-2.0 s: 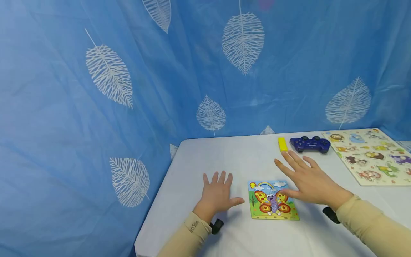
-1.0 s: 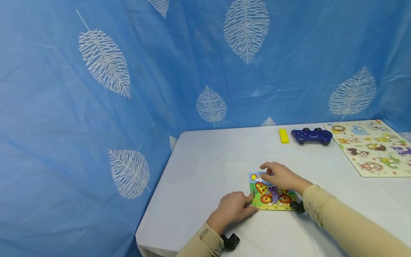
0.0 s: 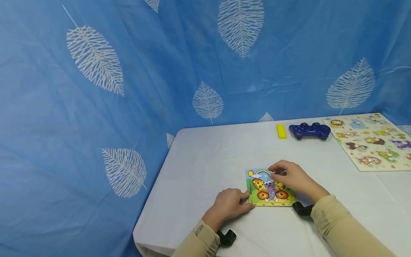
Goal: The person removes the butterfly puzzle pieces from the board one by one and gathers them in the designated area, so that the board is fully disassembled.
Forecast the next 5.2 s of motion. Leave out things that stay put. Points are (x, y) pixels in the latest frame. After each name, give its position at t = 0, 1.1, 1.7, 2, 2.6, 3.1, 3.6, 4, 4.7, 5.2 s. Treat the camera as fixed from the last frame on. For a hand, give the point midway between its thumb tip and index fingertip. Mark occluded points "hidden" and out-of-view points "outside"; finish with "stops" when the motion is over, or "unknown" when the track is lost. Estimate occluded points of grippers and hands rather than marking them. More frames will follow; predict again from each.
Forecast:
left hand: (255, 199) (257, 179) (255, 179) (254, 179) (254, 177) (255, 178) (254, 180) (255, 178) stops
right hand: (271, 175) (284, 199) (282, 200) (282, 199) (271, 194) (267, 195) (265, 195) stops

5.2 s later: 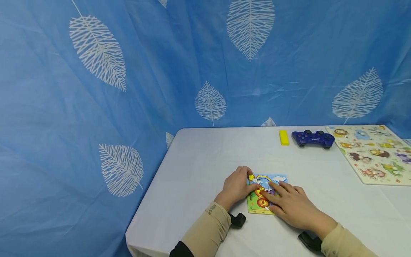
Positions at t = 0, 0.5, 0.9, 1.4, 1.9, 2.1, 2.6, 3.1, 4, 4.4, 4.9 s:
sun puzzle piece: (254, 179) (254, 177) (241, 175) (206, 176) stops
left hand: (258, 181) (256, 175) (240, 170) (207, 171) (204, 171) (203, 172) (237, 173) (261, 184) (261, 181) (263, 179) (264, 178)
right hand: (266, 200) (264, 201) (265, 201) (264, 201) (265, 201) (265, 201) (266, 202) (274, 200) stops

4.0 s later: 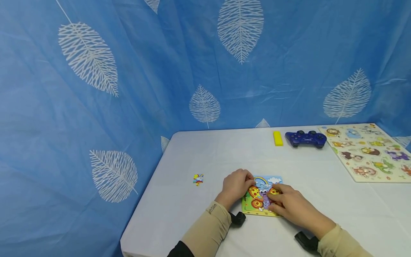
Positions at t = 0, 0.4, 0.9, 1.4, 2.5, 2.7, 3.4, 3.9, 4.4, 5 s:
rainbow puzzle piece: (261, 181) (261, 182) (262, 180) (252, 175) (215, 179) stops
left hand: (256, 182) (257, 181) (258, 179) (247, 172) (210, 179) (211, 179) (232, 172) (257, 189) (257, 190) (265, 183)

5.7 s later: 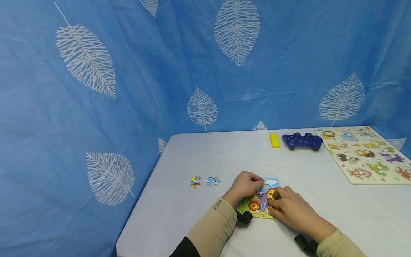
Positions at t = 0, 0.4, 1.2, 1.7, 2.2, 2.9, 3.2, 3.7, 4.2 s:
cloud puzzle piece: (272, 185) (272, 185) (271, 184) (272, 184) (273, 184) (271, 183) (270, 180) (267, 179) (260, 175)
left hand: (266, 184) (267, 184) (266, 183) (268, 180) (268, 185) (268, 186) (267, 183) (265, 181) (257, 174)

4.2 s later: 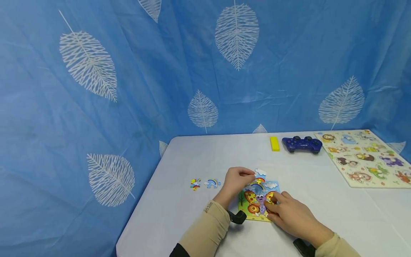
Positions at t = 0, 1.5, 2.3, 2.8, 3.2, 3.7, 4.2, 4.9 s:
cloud puzzle piece: (259, 177) (227, 184) stops
left hand: (256, 176) (226, 184) (245, 194) (249, 201) stops
right hand: (268, 212) (267, 213) (266, 212) (267, 213) (266, 214) (259, 214) stops

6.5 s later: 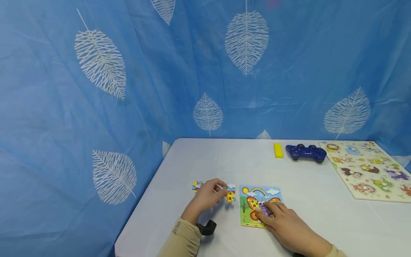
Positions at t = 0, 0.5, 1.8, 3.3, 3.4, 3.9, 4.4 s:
yellow wing and grass puzzle piece: (228, 196) (195, 202) stops
left hand: (229, 190) (196, 199) (256, 199) (262, 205) stops
right hand: (262, 222) (261, 222) (261, 223) (273, 219) stops

